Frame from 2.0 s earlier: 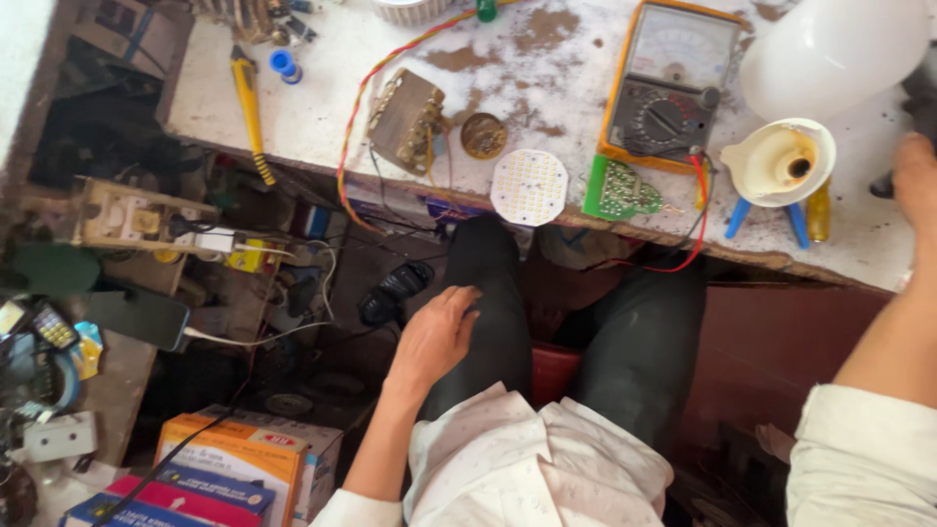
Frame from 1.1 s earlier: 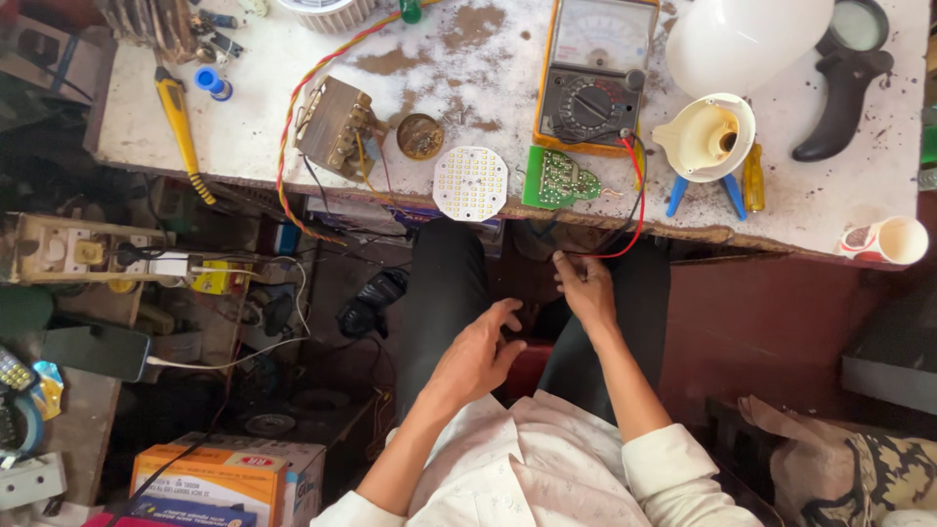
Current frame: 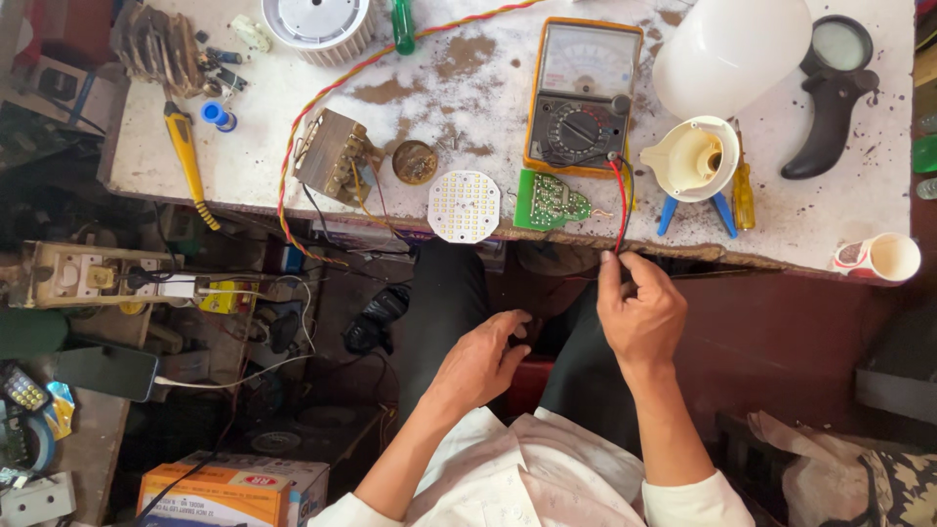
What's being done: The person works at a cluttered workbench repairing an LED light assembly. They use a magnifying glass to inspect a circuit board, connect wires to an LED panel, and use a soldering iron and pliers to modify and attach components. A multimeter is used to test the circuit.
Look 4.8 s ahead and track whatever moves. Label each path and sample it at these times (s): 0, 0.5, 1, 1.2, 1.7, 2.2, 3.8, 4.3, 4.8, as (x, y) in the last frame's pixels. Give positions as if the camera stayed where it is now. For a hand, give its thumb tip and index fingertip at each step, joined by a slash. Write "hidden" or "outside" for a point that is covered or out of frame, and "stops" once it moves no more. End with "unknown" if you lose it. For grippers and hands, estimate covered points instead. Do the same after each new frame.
white bulb holder with red-yellow twisted wire: (366, 63) (366, 63) (366, 63) (366, 63) (366, 63) (366, 63) (366, 63) (366, 63) (405, 41)
black multimeter test lead: (630, 212) (646, 193) (598, 226) (590, 225) (544, 183) (565, 208) stops
left hand: (524, 352)/(525, 316) (516, 353)/(517, 319) (508, 352)/(506, 317) (505, 339)/(503, 308) (487, 276)/(481, 256) (480, 302)/(483, 299) (435, 326)/(426, 309) (433, 320)/(424, 302) (384, 326)/(374, 308)
right hand: (609, 257)/(620, 259) (640, 242)/(648, 248) (607, 278)/(613, 279) (599, 279)/(610, 268) (544, 227)/(551, 208) (569, 259)/(578, 260) (553, 310)/(561, 294) (594, 206)/(590, 208) outside

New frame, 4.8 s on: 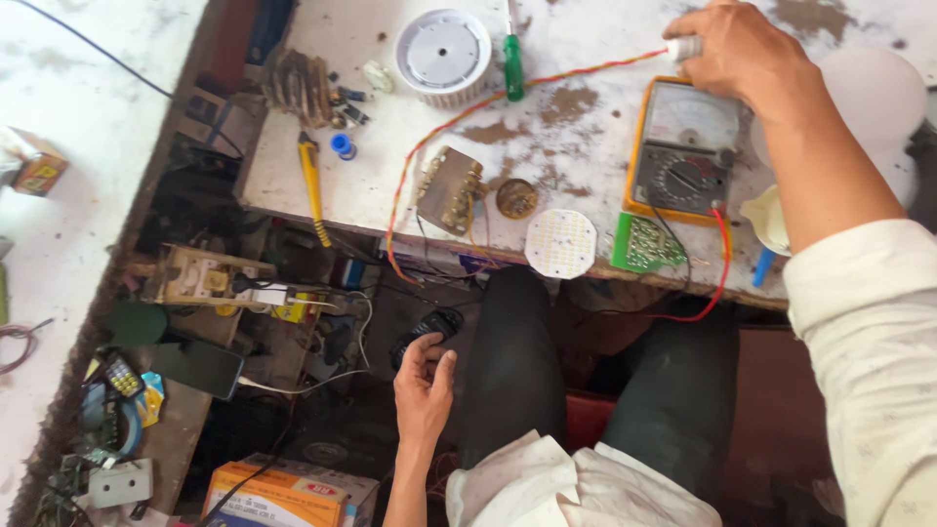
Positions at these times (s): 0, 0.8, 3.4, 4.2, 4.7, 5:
green circuit board: (646, 244) (646, 244) (646, 244) (642, 241) (638, 245) (615, 239)
white bulb holder with red-yellow twisted wire: (505, 94) (482, 87) (484, 132) stops
black multimeter test lead: (687, 263) (687, 263) (687, 263) (695, 276) (714, 264) (685, 263)
left hand: (451, 353)/(442, 335) (456, 350)/(447, 330) (383, 269)/(350, 256) (639, 275)/(639, 241) (623, 271)/(630, 241) (585, 275)/(566, 259)
right hand: (689, 66)/(673, 34) (698, 79)/(703, 71) unknown

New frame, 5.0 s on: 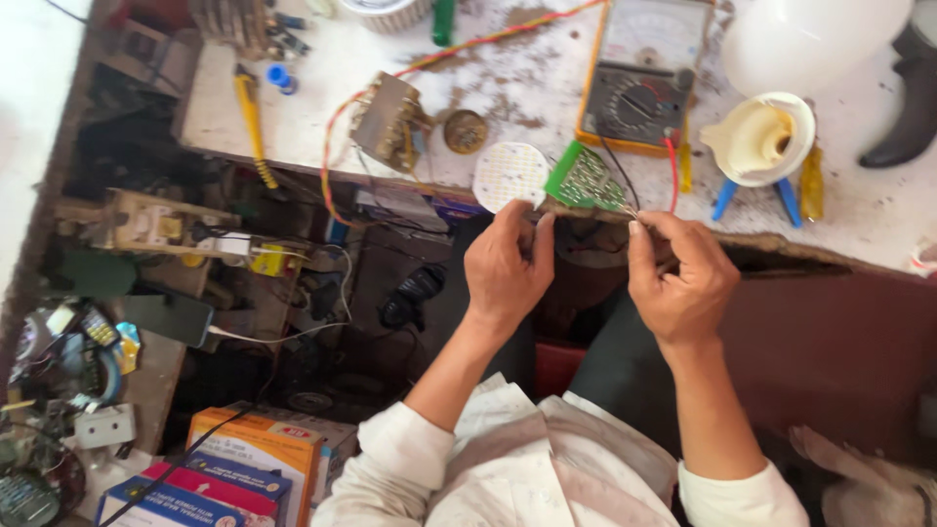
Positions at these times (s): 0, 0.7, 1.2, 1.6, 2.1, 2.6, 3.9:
yellow analog multimeter: (644, 73) (652, 12) outside stops
round white LED panel: (511, 176) (511, 176) (517, 167) (529, 154) (546, 23) stops
small round flux tin: (464, 132) (464, 132) (464, 132) (464, 132) (464, 132) (470, 93) (468, 64)
black multimeter test lead: (630, 187) (627, 86) stops
left hand: (548, 215)/(527, 197) (499, 199)/(480, 193) (498, 191)/(479, 174) (486, 207)/(472, 192) (499, 194)/(486, 171) (482, 140)/(476, 113) (531, 229)/(544, 205)
right hand: (635, 223)/(644, 213) (642, 104)/(645, 43) (572, 148)/(584, 100) (522, 188)/(540, 92) (520, 50)/(576, 1) (503, 86)/(498, 78) (605, 162)/(624, 138)

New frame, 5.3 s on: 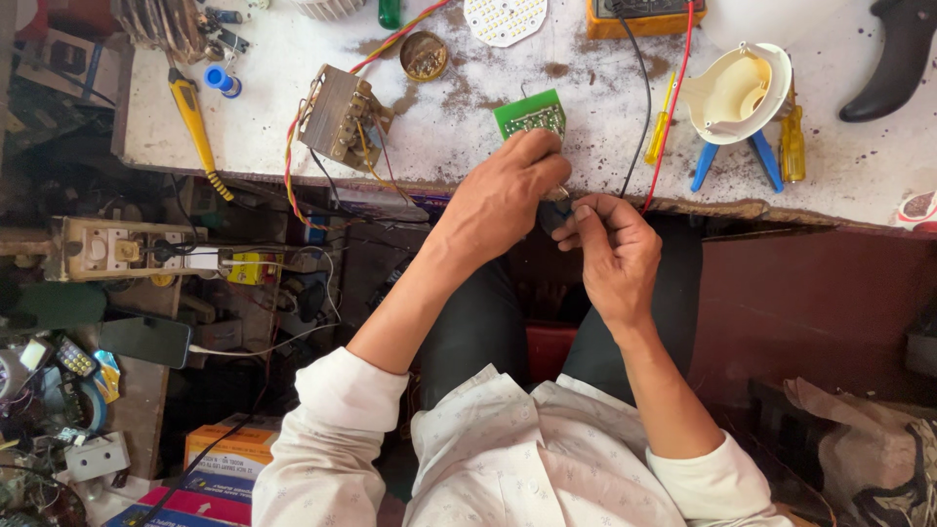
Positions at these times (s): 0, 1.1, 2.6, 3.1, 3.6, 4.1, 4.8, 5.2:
green circuit board: (531, 123) (550, 141) (493, 313) (477, 316) (465, 316) (463, 320) (455, 313) (430, 284)
left hand: (546, 192)/(560, 176) (551, 193)/(561, 179) (535, 245)/(537, 246) (514, 246)/(515, 248) (512, 246)/(518, 250) (513, 249)/(519, 254) (499, 246)/(502, 248) (509, 250)/(499, 243)
right hand: (580, 206)/(570, 204) (595, 195)/(579, 193) (555, 236)/(549, 236) (576, 193)/(570, 192) (536, 241)/(531, 234) (534, 248)/(537, 239) (579, 207)/(563, 229) (548, 234)/(541, 224)

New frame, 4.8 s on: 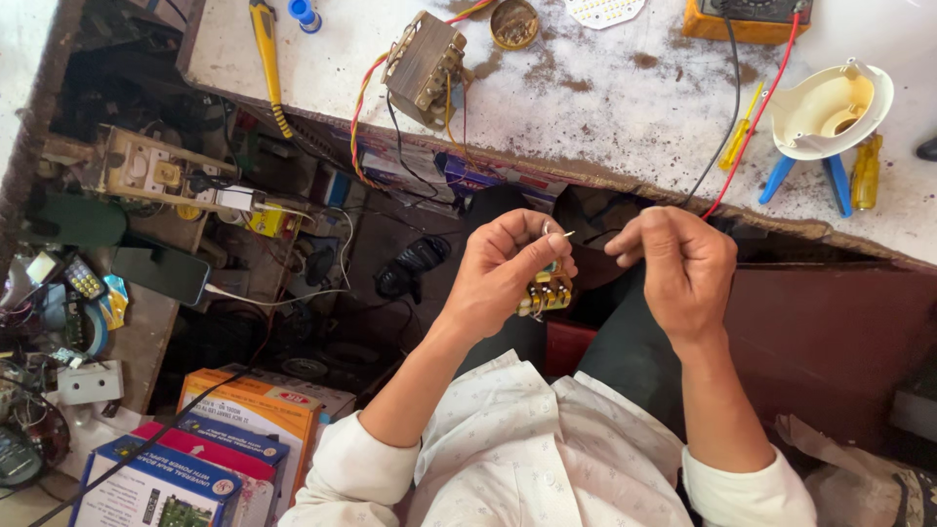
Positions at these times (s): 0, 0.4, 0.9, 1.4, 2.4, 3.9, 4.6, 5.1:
green circuit board: (546, 290) (536, 255) (514, 254) (491, 253) (365, 318) (515, 201) stops
yellow soldering iron: (266, 48) (266, 48) (266, 48) (323, 76) (447, 137) (677, 211) (661, 255) (663, 256)
left hand: (558, 237)/(560, 240) (571, 243)/(562, 233) (576, 256)/(576, 240) (515, 241)/(506, 233) (309, 265)/(318, 277) (513, 142)/(519, 142) (520, 147)/(523, 149) (524, 149)/(525, 149)
right hand: (649, 212)/(626, 231) (612, 233)/(607, 223) (601, 242)/(596, 236) (617, 216)/(609, 231) (443, 148)/(460, 141) (654, 180)/(651, 165) (646, 241)/(646, 218) (651, 244)/(653, 222)

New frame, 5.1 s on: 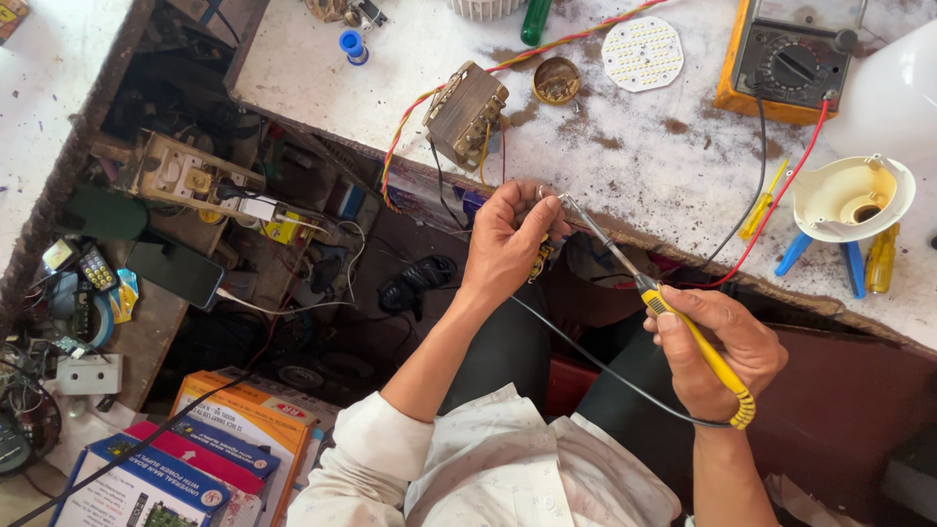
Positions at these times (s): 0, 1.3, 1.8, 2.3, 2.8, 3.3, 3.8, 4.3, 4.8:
green circuit board: (540, 256) (523, 290) (265, 345) (321, 326) hidden hidden hidden (682, 171) (682, 171)
yellow soldering iron: (682, 325) (699, 317) (324, 133) (306, 49) stops
left hand: (552, 202)/(553, 201) (528, 230)/(530, 233) (274, 297)/(282, 291) (296, 288)/(303, 286) (491, 203)/(492, 205) unknown
right hand: (670, 311)/(674, 290) (715, 320)/(701, 308) (311, 171)/(307, 115) (307, 145)/(286, 106) (610, 318)/(607, 301) (681, 468)/(684, 455) (709, 488)/(713, 488) (743, 402)/(753, 399) (794, 479)/(795, 445)

